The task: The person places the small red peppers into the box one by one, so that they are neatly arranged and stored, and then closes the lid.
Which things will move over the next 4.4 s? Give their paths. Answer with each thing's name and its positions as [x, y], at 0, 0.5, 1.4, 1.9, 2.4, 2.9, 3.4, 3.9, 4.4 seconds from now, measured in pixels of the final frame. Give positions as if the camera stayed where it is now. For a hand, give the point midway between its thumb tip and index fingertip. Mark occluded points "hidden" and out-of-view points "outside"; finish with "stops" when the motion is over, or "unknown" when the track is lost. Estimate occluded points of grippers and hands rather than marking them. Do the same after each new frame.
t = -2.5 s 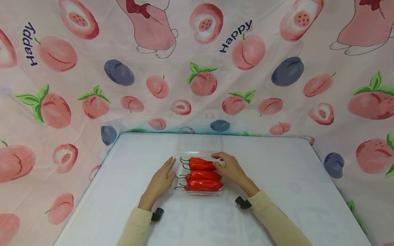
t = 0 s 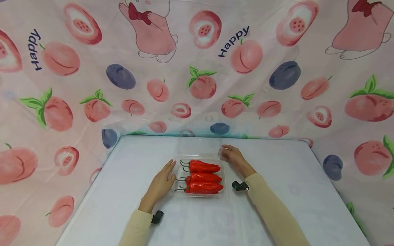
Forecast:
left hand: [177, 167] [177, 168] [178, 167] [176, 163] [171, 145] [167, 129] [172, 124] [174, 125] [173, 129]
right hand: [224, 148] [224, 146] [225, 144] [226, 144] [227, 145] [227, 146] [227, 147] [228, 138] [228, 134]

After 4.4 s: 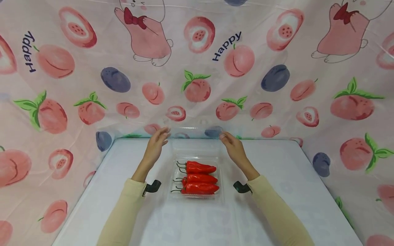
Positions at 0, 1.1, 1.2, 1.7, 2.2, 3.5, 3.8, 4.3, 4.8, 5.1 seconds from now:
left hand: [169, 130] [168, 142] [167, 144] [168, 148] [168, 152] [170, 160] [170, 163] [171, 166] [171, 171] [171, 173]
right hand: [222, 134] [224, 142] [224, 143] [224, 148] [223, 153] [221, 162] [221, 164] [221, 167] [221, 171] [221, 172]

